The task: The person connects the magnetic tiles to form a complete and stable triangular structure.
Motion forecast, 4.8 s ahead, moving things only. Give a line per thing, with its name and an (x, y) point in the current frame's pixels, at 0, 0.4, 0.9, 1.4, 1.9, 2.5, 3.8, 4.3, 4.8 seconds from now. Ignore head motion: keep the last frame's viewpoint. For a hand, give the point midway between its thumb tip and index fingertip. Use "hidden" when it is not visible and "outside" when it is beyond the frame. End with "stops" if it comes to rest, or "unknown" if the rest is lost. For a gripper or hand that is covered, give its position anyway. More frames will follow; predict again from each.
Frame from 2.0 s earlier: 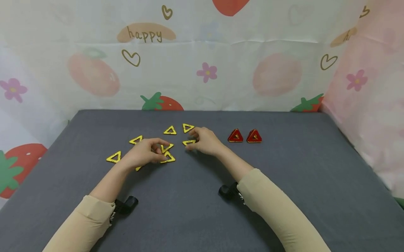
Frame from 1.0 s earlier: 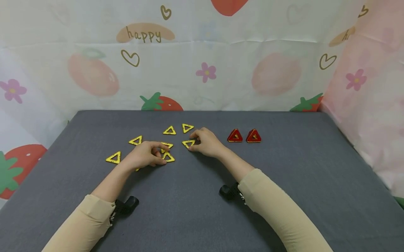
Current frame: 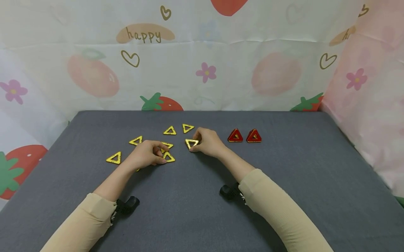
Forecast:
yellow and red triangular magnetic tile: (168, 157) (168, 157) (168, 157) (168, 158) (171, 166) (195, 186) (198, 186) stops
left hand: (168, 154) (168, 154) (168, 154) (168, 154) (172, 158) (195, 175) (195, 180) stops

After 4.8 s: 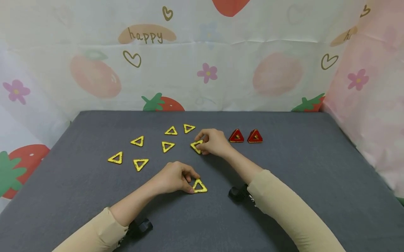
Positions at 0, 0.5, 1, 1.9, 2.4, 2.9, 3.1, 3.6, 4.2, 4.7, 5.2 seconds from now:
yellow and red triangular magnetic tile: (197, 146) (202, 161) (208, 177) (205, 179) stops
left hand: (196, 181) (196, 181) (196, 181) (194, 182) (194, 182) (195, 180) (194, 179) (189, 169) (170, 142) (167, 142) (167, 145)
right hand: (194, 143) (199, 156) (204, 170) (201, 177) stops

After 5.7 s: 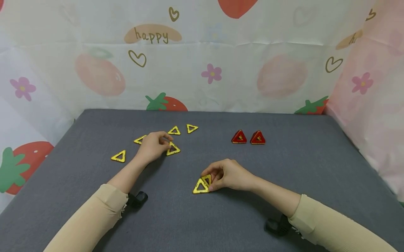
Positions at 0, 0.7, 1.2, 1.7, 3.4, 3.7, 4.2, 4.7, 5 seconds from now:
yellow and red triangular magnetic tile: (173, 149) (183, 160) (188, 170) (191, 177) (197, 182) stops
left hand: (172, 143) (181, 154) (186, 163) (190, 170) (193, 182) stops

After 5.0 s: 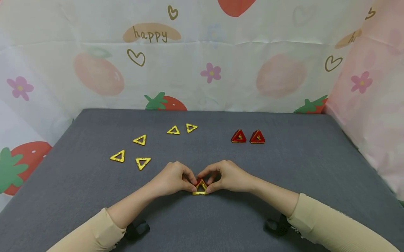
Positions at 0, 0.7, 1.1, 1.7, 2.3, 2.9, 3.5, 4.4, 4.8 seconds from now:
yellow and red triangular magnetic tile: (142, 162) (142, 162) (142, 162) (142, 162) (142, 162) (143, 162) (145, 164) (149, 163) (152, 167)
left hand: (194, 184) (194, 184) (194, 184) (170, 161) (147, 159) (148, 161) (149, 163) (152, 161) (153, 163)

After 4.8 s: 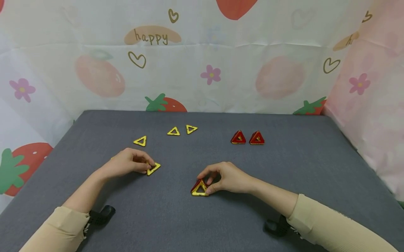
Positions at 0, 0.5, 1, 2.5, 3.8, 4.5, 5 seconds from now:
yellow and red triangular magnetic tile: (153, 168) (164, 174) (182, 179) (198, 191) stops
left hand: (154, 164) (166, 172) (182, 176) (199, 182) (195, 187) (194, 187) (197, 182)

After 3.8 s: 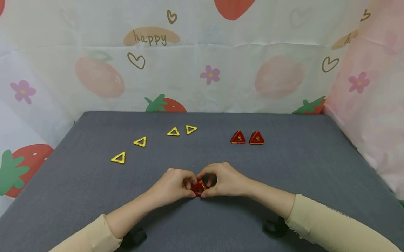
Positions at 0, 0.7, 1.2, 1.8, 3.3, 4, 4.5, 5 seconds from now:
yellow and red triangular magnetic tile: (199, 192) (199, 192) (199, 192) (200, 193) (235, 164) (259, 154) stops
yellow and red triangular magnetic tile: (203, 186) (204, 186) (203, 186) (204, 187) (238, 159) (263, 150) stops
yellow and red triangular magnetic tile: (196, 186) (196, 186) (196, 186) (197, 187) (233, 159) (257, 150) stops
yellow and red triangular magnetic tile: (199, 189) (199, 189) (199, 189) (199, 190) (235, 162) (260, 152) stops
left hand: (194, 187) (194, 187) (197, 182) (197, 183) (229, 159) (250, 149) stops
right hand: (196, 184) (197, 183) (197, 182) (197, 183) (232, 161) (257, 150) stops

